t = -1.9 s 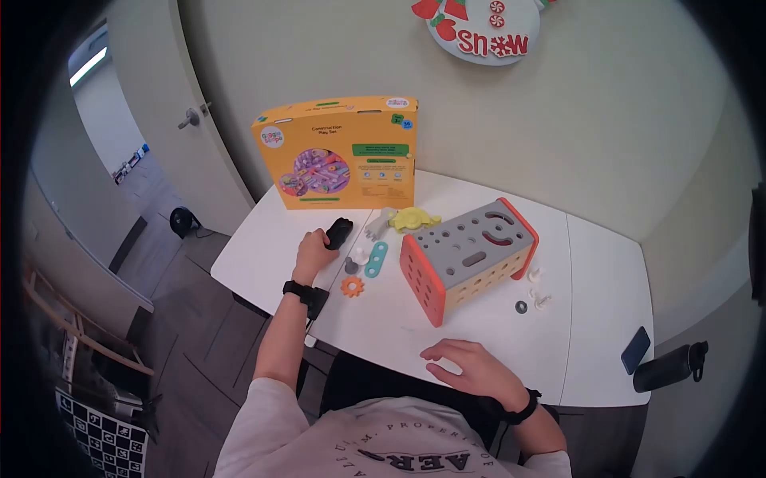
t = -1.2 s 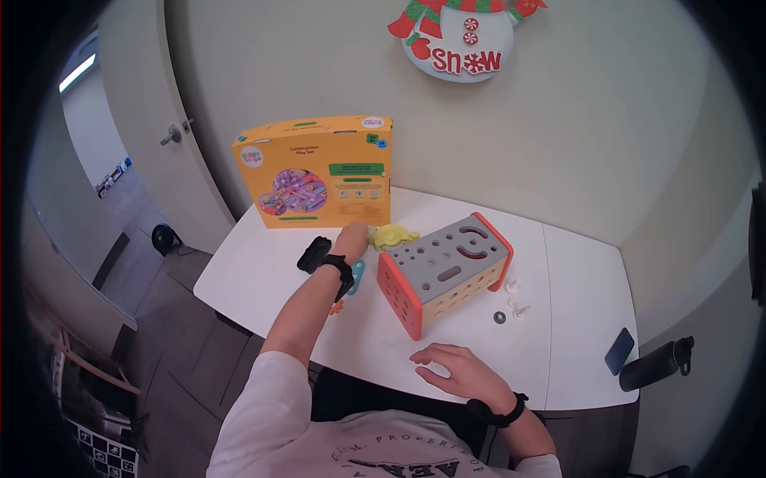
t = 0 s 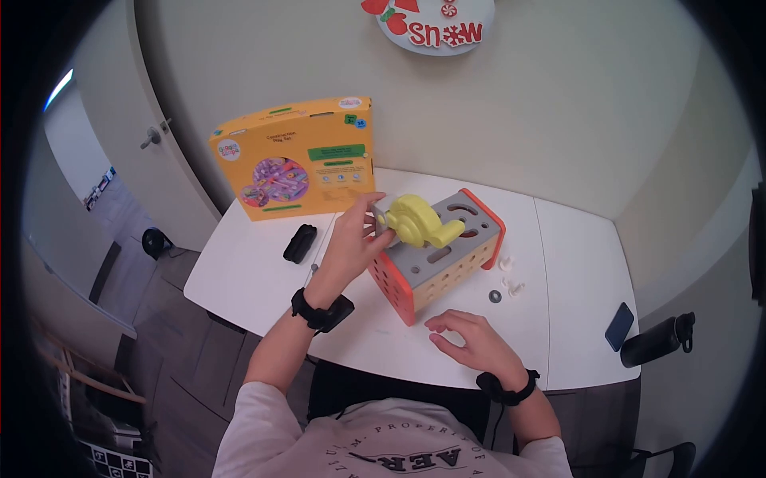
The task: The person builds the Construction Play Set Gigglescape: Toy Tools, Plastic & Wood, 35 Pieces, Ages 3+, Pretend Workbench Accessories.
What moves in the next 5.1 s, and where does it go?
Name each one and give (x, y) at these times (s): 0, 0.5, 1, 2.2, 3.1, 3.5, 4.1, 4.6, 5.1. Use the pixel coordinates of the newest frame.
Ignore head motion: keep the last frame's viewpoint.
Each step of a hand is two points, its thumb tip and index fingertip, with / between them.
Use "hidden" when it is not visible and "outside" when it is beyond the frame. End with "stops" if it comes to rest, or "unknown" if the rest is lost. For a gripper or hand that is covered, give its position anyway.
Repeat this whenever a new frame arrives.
white toy bolt: (506, 263) (506, 263) hidden (487, 228) (487, 214) (485, 223) stops
left hand: (389, 234)/(382, 198) (392, 236)/(383, 201) (394, 242)/(373, 205) (402, 300)/(403, 279) stops
right hand: (434, 339)/(429, 326) (433, 335)/(428, 324) (518, 255)/(524, 244) (497, 225)/(492, 216) (493, 219)/(495, 212) (483, 215)/(496, 214) (467, 193)/(497, 213) (469, 209)/(480, 207) (474, 209)/(498, 215)

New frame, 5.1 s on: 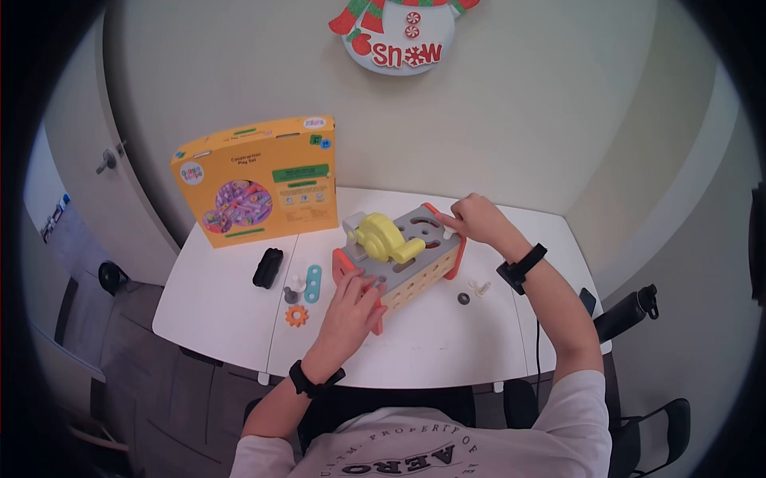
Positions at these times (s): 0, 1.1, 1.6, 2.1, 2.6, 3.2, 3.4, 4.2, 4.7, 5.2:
right hand: (440, 219)/(462, 222) (442, 220)/(453, 223) (450, 221)/(461, 217) (443, 213)/(455, 217) (442, 224)/(453, 227) (446, 224)/(459, 225) (442, 225)/(455, 226) (445, 215)/(473, 228) (437, 216)/(457, 237) (439, 220)/(471, 235)

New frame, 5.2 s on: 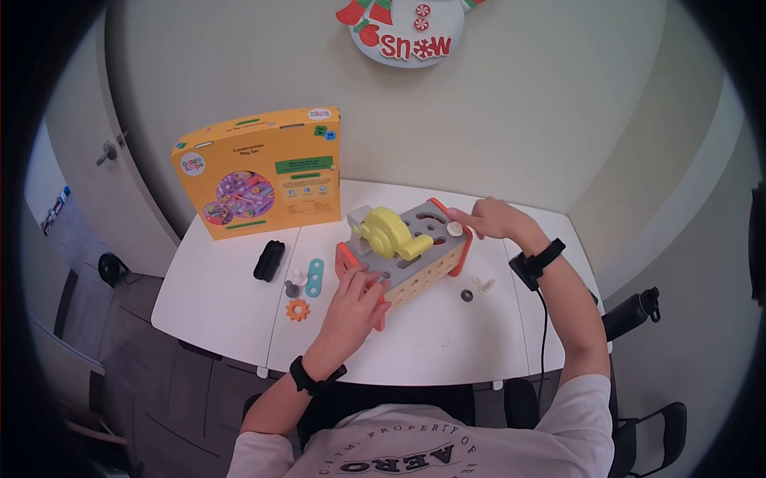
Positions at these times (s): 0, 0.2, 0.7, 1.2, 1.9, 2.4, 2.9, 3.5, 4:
white toy bolt: (298, 277) (298, 277) (298, 277) (298, 277) (322, 269) (329, 270) (336, 272) (343, 271) hidden
left hand: (386, 308)/(384, 287) (386, 307)/(385, 287) (382, 310)/(383, 284) (301, 285)/(297, 268) (319, 271)/(316, 263) (328, 264)/(336, 257) (341, 275)/(333, 262) (345, 286)/(331, 240) (381, 310)/(338, 239)
right hand: (447, 216)/(479, 232) (453, 221)/(478, 230) (414, 345)/(415, 331) (417, 348)/(415, 330) (413, 345)/(410, 330) (413, 344)/(409, 330) (412, 345)/(408, 332) (412, 344)/(409, 331) (459, 296)/(461, 288)

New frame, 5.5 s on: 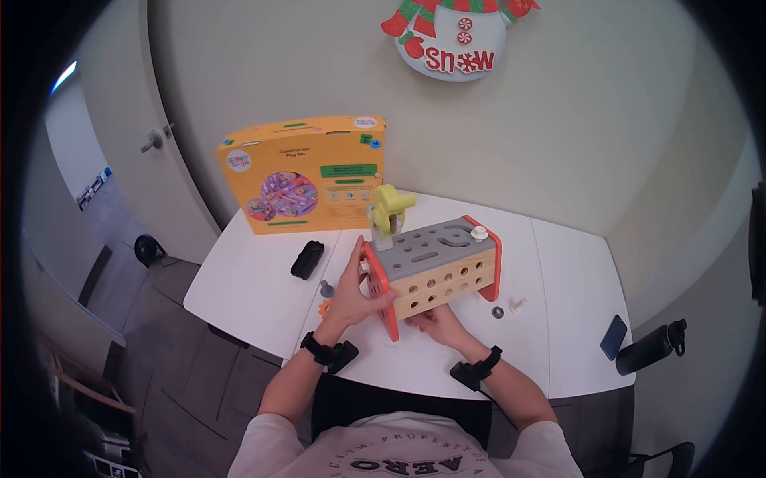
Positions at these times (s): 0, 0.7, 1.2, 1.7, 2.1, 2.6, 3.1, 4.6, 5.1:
yellow toy circular saw: (388, 209) (377, 189) (373, 184) (375, 184) (376, 184) (378, 185) (381, 185) stops
white toy bolt: (479, 233) (467, 218) (463, 215) (466, 217) (467, 216) (467, 217) (469, 219) stops
left hand: (396, 294)/(359, 239) (386, 277)/(360, 241) (382, 269)/(360, 238) (380, 271)/(359, 240) (383, 272)/(361, 244) stops
right hand: (411, 315)/(407, 305) (405, 284)/(403, 269) (387, 276)/(387, 258) (400, 254)/(401, 244) (407, 252)/(401, 247) (407, 252)/(402, 246) (410, 252)/(405, 246) (421, 255)/(412, 250) (417, 256)/(410, 249)

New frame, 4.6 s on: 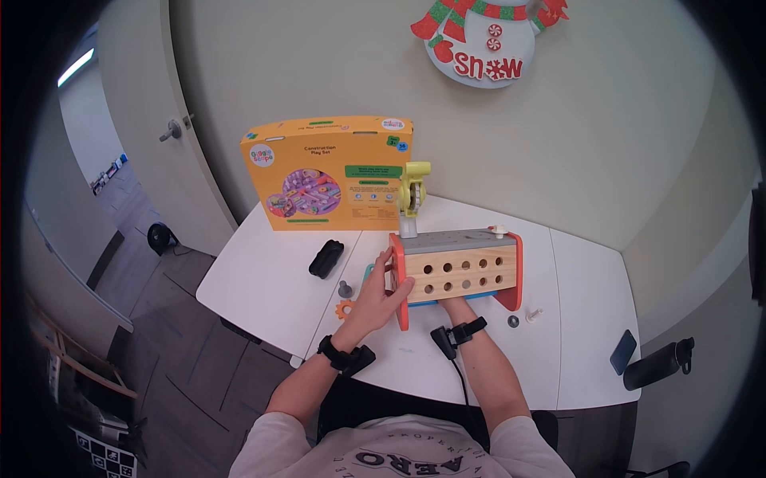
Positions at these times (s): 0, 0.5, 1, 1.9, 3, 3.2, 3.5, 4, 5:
yellow toy circular saw: (413, 191) (413, 192) (413, 192) (414, 192) (424, 215) (429, 224) (436, 237) (449, 247) (460, 250)
toy workbench with orange ends: (457, 271) (457, 271) (457, 271) (458, 273) (461, 285) (465, 288) (459, 277) stops
white toy bolt: (497, 231) (499, 230) (498, 230) (500, 233) (511, 255) (514, 260) (507, 249) (509, 248) (512, 244)
white toy bolt: hidden hidden hidden hidden (392, 267) (395, 272) hidden hidden (407, 283)
left hand: (410, 279)/(391, 248) (411, 279)/(392, 247) (413, 281)/(390, 250) (412, 281)/(393, 248) (418, 309)/(386, 242) (424, 318)/(390, 248) (434, 322)/(389, 247) (441, 324)/(393, 252) (347, 290)/(346, 270)

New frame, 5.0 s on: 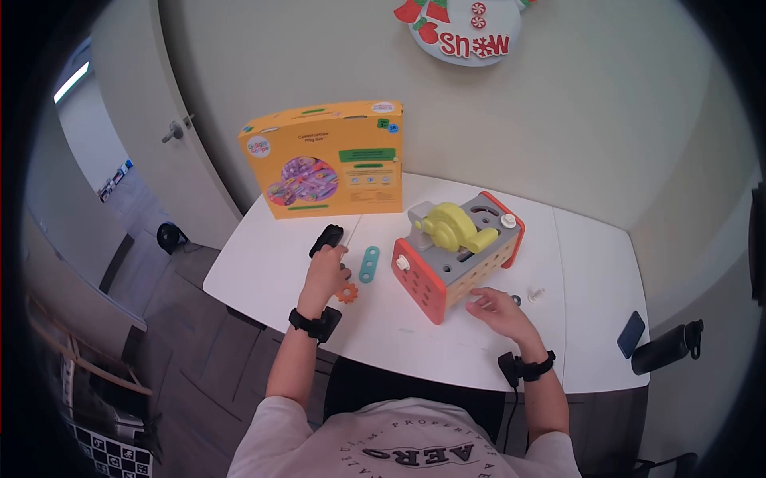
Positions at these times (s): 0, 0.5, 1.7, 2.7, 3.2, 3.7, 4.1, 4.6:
white toy bolt: (536, 293) (536, 293) (536, 293) (544, 276) (505, 288) (444, 321) (448, 322) (452, 319)
gray toy bolt: (345, 271) (379, 262) (443, 332) (443, 343) stops
orange toy gear: (348, 293) (348, 293) (348, 293) (350, 297) (351, 299) (411, 298) (428, 311) (441, 316)
left hand: (346, 273)/(345, 254) (377, 264)/(384, 243) (445, 334)/(451, 314) (370, 307)/(373, 288) (349, 305)/(346, 291) (416, 309)/(420, 291) (430, 324)/(443, 300) (440, 328)/(456, 297)
right hand: (465, 308)/(471, 295) (464, 319)/(466, 299) (456, 349)/(453, 325) (535, 279)/(539, 275) (503, 297)/(504, 277) (448, 336)/(446, 319) (451, 333)/(450, 319) (449, 329)/(459, 306)

